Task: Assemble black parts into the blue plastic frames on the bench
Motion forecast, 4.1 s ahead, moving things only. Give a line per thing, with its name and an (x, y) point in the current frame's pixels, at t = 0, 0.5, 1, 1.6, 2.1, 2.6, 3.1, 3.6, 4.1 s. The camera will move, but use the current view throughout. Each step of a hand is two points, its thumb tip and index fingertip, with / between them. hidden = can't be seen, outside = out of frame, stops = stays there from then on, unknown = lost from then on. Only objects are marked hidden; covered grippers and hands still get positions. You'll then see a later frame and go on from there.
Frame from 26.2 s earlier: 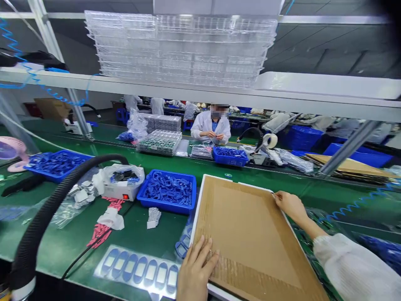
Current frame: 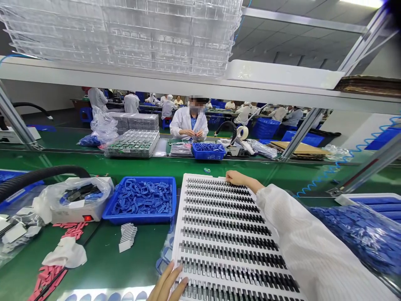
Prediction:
white foam tray of black parts: (226, 234) (225, 234) (226, 234) (228, 235) (228, 238) (226, 244) (224, 242) (225, 235) (230, 234)
strip of brown tape: hidden hidden hidden (244, 173) (234, 177) (179, 207) (100, 250) stops
right hand: (225, 181)/(225, 179) (226, 181)/(227, 180) (223, 185)/(223, 182) (239, 169)/(239, 171) (234, 170)/(234, 173) (137, 254)/(142, 249) (141, 271)/(144, 259) outside outside/(314, 299)

